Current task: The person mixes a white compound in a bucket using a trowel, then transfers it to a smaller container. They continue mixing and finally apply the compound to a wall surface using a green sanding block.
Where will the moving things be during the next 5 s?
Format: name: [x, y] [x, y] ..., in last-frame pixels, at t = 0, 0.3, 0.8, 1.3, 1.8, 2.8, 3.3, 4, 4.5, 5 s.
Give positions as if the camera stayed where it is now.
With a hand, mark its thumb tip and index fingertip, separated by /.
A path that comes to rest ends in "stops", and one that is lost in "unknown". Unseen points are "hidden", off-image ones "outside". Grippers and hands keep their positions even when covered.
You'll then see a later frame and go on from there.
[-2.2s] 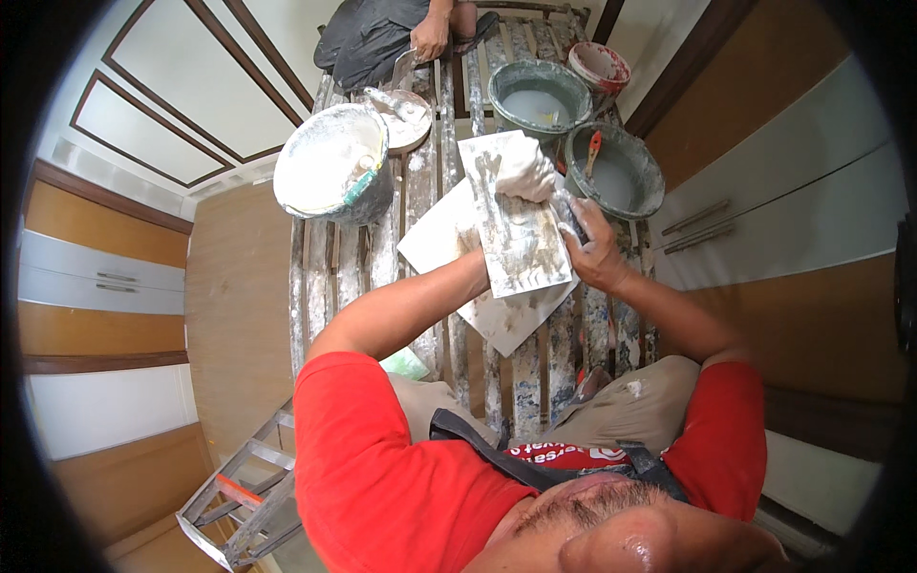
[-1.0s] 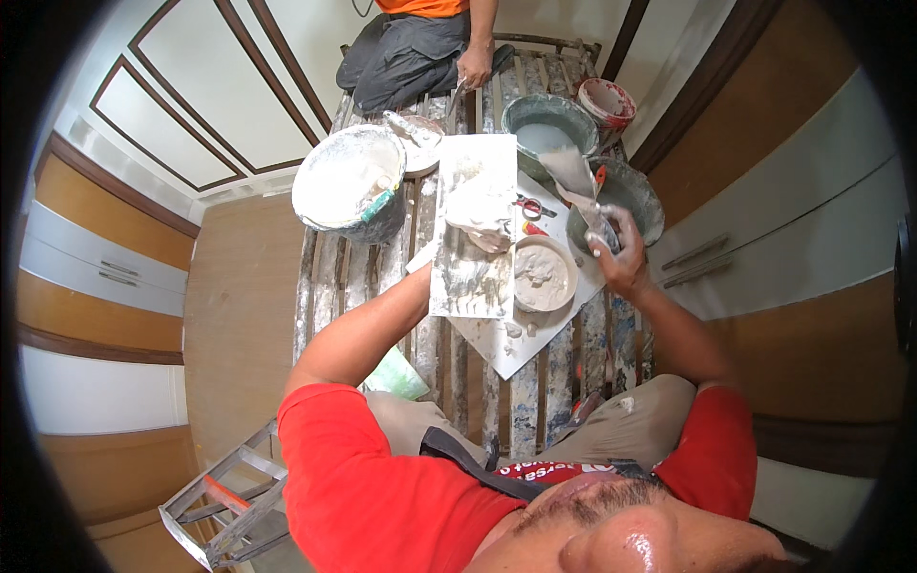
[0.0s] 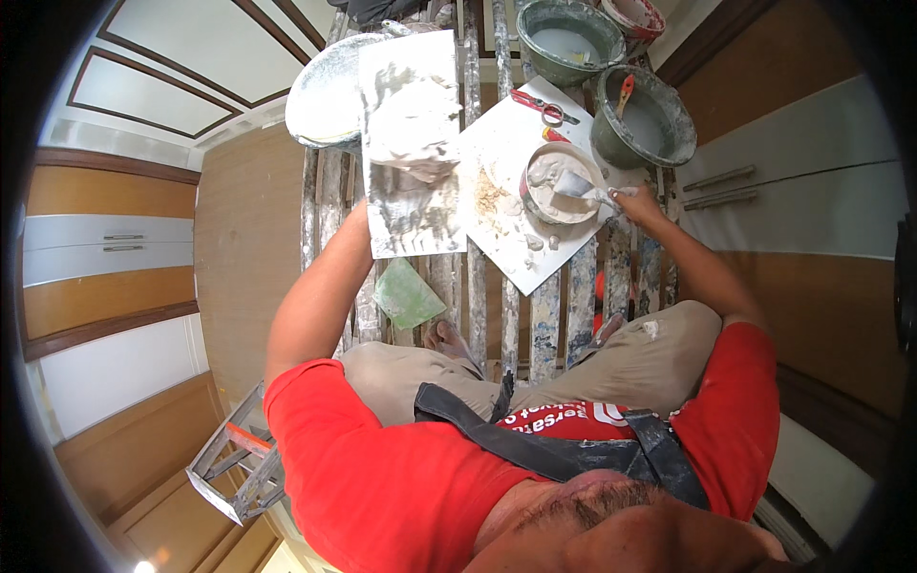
rectangular metal plastering trowel: [413, 146] [365, 160] [336, 173] [342, 177] [361, 174] [336, 144] [349, 150] [481, 74] [874, 258] [872, 267]
metal putty knife: [593, 193] [580, 207] [564, 202] [528, 203] [528, 203] [528, 203] [528, 203] hidden hidden hidden
green plastic scraper: [408, 294] [408, 294] [408, 294] [408, 294] [408, 294] [573, 270] [713, 319] [706, 467] [695, 453] [685, 454]
left hand: [413, 124]/[442, 119] [362, 140]/[388, 131] [330, 161]/[349, 151] [331, 165]/[348, 157] [341, 175]/[356, 168] [372, 133]/[385, 131] [348, 144]/[364, 140] [505, 68]/[584, 97] [882, 258]/[866, 255] [873, 292]/[860, 259]
right hand: [609, 192]/[612, 199] [605, 199]/[605, 213] [600, 186]/[597, 192] [572, 146]/[576, 151] [434, 292]/[414, 292] [567, 239]/[569, 234] [710, 310]/[708, 299] [686, 455]/[686, 457] [675, 443]/[668, 443] [676, 437]/[674, 443]

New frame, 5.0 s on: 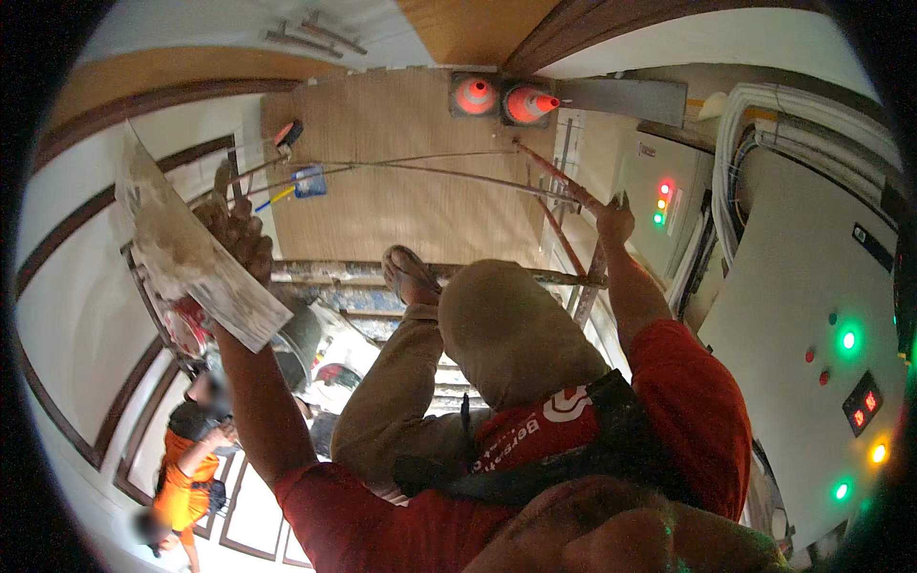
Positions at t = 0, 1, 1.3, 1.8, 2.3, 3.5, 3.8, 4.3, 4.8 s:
rectangular metal plastering trowel: [193, 251] [172, 137] [156, 138] [251, 73] [288, 51] [282, 19] [261, 34] [300, 18] outside
green plastic scraper: [618, 201] [619, 201] [614, 200] [622, 212] [637, 141] hidden hidden hidden hidden
left hand: [206, 214]/[222, 173] [186, 108]/[212, 84] [184, 115]/[204, 86] [248, 53]/[273, 40] [299, 22]/[331, 13] [246, 17]/outside [228, 46]/outside [258, 39]/outside outside/[207, 6]
right hand: [609, 193]/[623, 190] [605, 195]/[620, 190] [590, 193]/[617, 194] [607, 206]/[627, 204] [617, 157]/[633, 142] unknown

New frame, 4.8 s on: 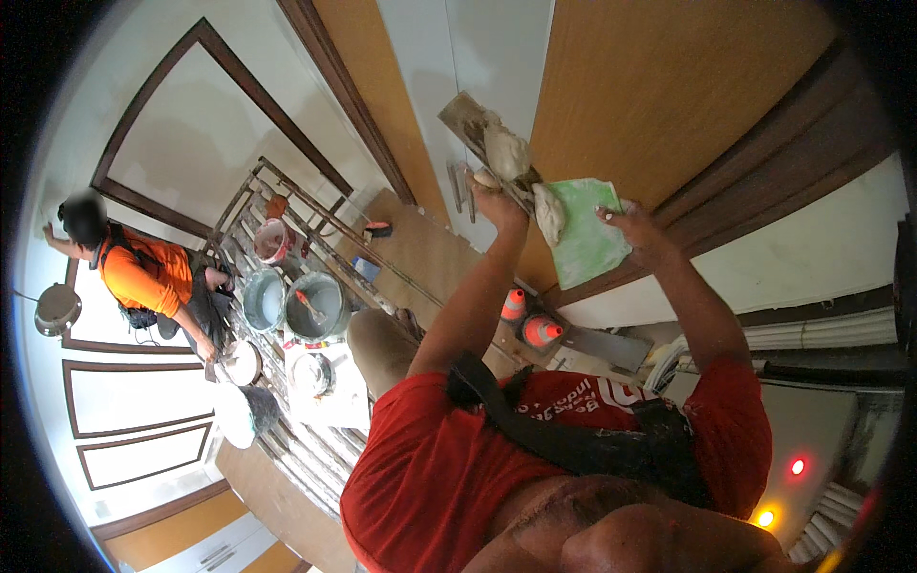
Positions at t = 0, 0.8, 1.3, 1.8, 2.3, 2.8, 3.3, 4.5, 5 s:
rectangular metal plastering trowel: [494, 150] [425, 194] [391, 219] [379, 242] [379, 228] [383, 245] [364, 254] [541, 203] [543, 194]
green plastic scraper: [585, 229] [846, 82] hidden hidden hidden hidden hidden [618, 80] [635, 91]
left hand: [495, 173]/[476, 162] [438, 190]/[444, 173] [410, 216]/[418, 200] [384, 236]/[393, 220] [384, 238]/[395, 222] [400, 215]/[415, 201] [401, 209]/[418, 196] [544, 182]/[566, 173] [553, 166]/[578, 155]
right hand: [595, 214]/[589, 212] [843, 109]/[853, 108] unknown

